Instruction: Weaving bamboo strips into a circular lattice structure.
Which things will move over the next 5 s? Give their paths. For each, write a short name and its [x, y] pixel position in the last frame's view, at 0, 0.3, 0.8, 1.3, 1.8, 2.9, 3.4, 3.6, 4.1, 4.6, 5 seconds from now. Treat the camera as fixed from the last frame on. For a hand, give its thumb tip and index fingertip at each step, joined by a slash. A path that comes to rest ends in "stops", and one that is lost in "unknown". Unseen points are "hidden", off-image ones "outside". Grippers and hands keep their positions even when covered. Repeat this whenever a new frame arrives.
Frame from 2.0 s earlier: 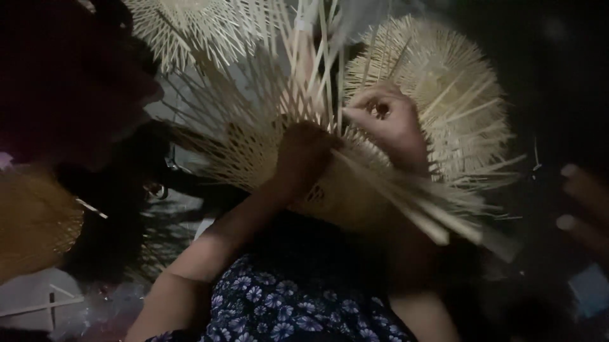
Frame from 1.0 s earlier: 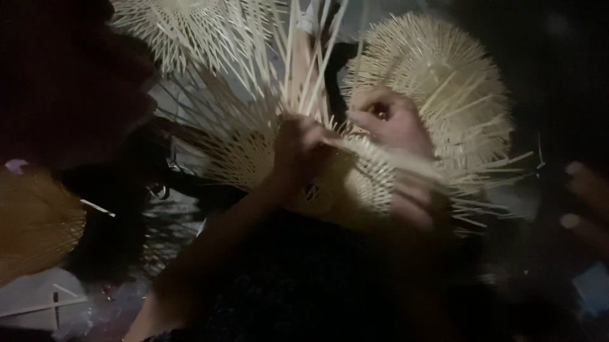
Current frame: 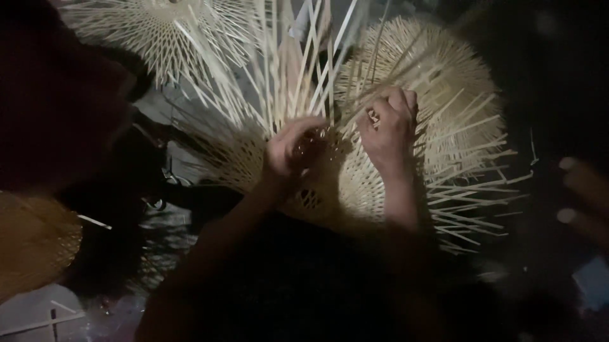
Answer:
partly woven bamboo lattice with long loose strips: [322, 171] [319, 174] [317, 174] [319, 173] [320, 166] [321, 170] [331, 177] [343, 175] stops
left hand: [326, 142]/[323, 124] [323, 136]/[312, 132] [334, 141]/[326, 139] [327, 140]/[321, 140] [315, 133]/[311, 137] [331, 149]/[343, 145] [341, 145]/[338, 136] [344, 154]/[340, 144] [333, 157]/[337, 147] [338, 155]/[339, 152] [344, 141]/[331, 138]
right hand: [359, 111]/[368, 114] [358, 120]/[354, 108] [363, 126]/[361, 122] [374, 136]/[375, 128] [357, 110]/[359, 98] [334, 126]/[349, 111] [387, 154]/[377, 137] [387, 114]/[398, 113] [382, 105]/[376, 99] [397, 153]/[375, 134] [371, 130]/[371, 121]

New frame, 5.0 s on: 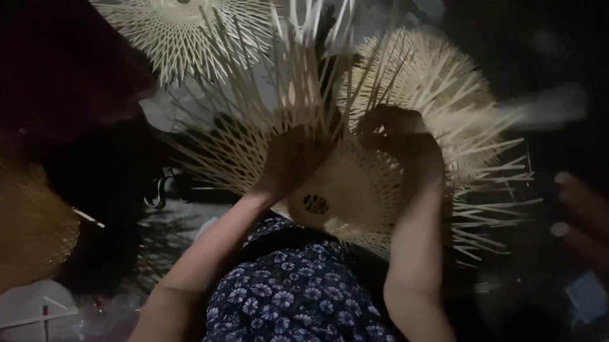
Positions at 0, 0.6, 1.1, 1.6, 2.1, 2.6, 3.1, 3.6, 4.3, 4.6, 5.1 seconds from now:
partly woven bamboo lattice with long loose strips: [331, 177] [336, 178] [337, 178] [337, 179] [339, 179] [338, 179] [341, 182] [345, 182] [343, 181] stops
left hand: [333, 142]/[320, 139] [325, 134]/[308, 114] [321, 149]/[314, 148] [330, 164]/[325, 151] [332, 157]/[328, 141] [333, 157]/[334, 149] [334, 160]/[339, 161] [344, 170]/[355, 165] [338, 161]/[336, 155] [333, 167]/[344, 155] [338, 161]/[345, 155]
right hand: [360, 132]/[360, 123] [374, 106]/[384, 79] [369, 104]/[372, 106] [365, 108]/[366, 100] [389, 129]/[386, 103] [400, 120]/[382, 109] [367, 115]/[377, 108] [333, 134]/[358, 117] [364, 111]/[381, 85] [361, 112]/[364, 110] [354, 121]/[357, 116]

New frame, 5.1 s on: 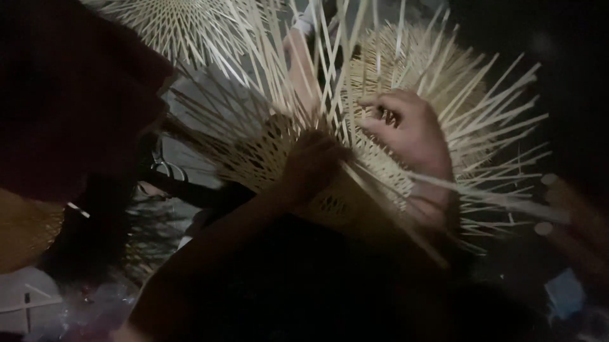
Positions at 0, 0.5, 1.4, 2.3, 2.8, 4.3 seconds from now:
partly woven bamboo lattice with long loose strips: [343, 178] [341, 176] [485, 61] [334, 155] [327, 158] [336, 160]
left hand: [340, 159]/[348, 153] [340, 145]/[339, 141] [405, 21]/outside [365, 127]/[350, 124] [307, 122]/[305, 122] [356, 140]/[355, 139]
right hand: [360, 120]/[362, 114] [419, 152]/[397, 139] [501, 77]/[516, 67] [416, 109]/[426, 104] [386, 129]/[391, 120] [397, 119]/[404, 102]

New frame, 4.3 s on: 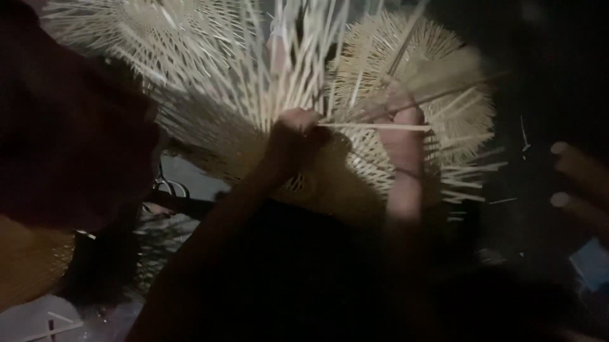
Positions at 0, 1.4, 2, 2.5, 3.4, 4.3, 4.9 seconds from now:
partly woven bamboo lattice with long loose strips: [312, 160] [317, 162] [316, 160] [314, 166] [316, 171] stops
left hand: [331, 138]/[329, 138] [332, 133]/[320, 125] [319, 125]/[305, 116] [330, 139]/[314, 114] [315, 147]/[321, 144] [326, 153]/[328, 146] [319, 146]/[319, 141]
right hand: [362, 112]/[367, 95] [364, 110]/[360, 104] [364, 100]/[366, 93] [358, 99]/[356, 85] [362, 111]/[359, 95] [352, 123]/[356, 106] [341, 118]/[348, 112]

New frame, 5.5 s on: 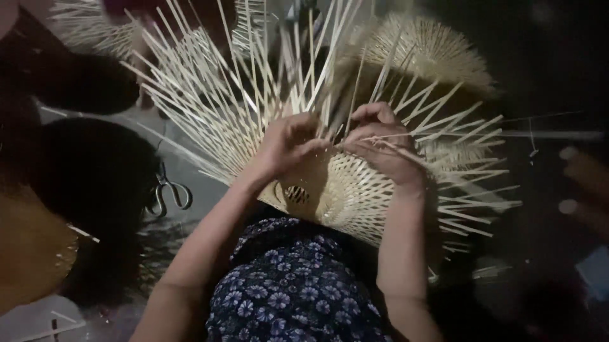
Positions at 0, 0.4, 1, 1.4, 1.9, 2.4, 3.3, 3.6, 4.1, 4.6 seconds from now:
left hand: [327, 149]/[321, 142] [324, 155]/[322, 145] [333, 152]/[331, 146] [333, 155]/[335, 153] [334, 151]/[333, 150] [312, 132]/[324, 138] [331, 150]/[325, 142] [337, 148]/[333, 149] [333, 156]/[333, 146] [338, 152]/[336, 149]
right hand: [345, 151]/[347, 143] [371, 106]/[373, 99] [388, 119]/[397, 110] [363, 122]/[374, 116] [364, 116]/[368, 109] [372, 145]/[372, 141] [379, 110]/[382, 102] [372, 116]/[370, 112] [372, 130]/[378, 124] [366, 115]/[388, 96]

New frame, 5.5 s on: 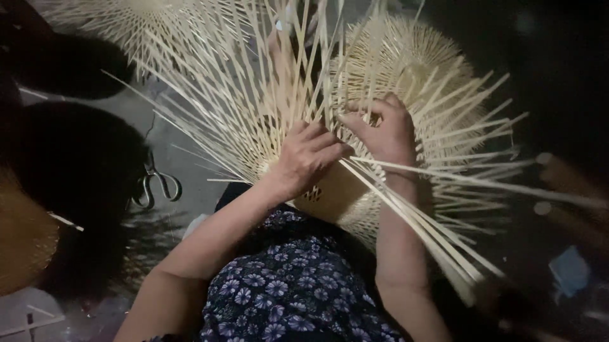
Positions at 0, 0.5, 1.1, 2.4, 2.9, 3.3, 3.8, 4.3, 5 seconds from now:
left hand: [344, 151]/[347, 145] [336, 133]/[332, 131] [339, 145]/[333, 136] [332, 130]/[334, 130] [331, 137]/[323, 136] [335, 143]/[336, 129] [346, 148]/[344, 136] [347, 142]/[340, 134] [346, 140]/[343, 130]
right hand: [347, 117]/[361, 115] [392, 140]/[383, 132] [383, 102]/[392, 104] [357, 115]/[362, 116] [369, 108]/[378, 101] [370, 120]/[375, 121] [365, 121]/[373, 119] [376, 129]/[384, 121] [374, 139]/[378, 137]

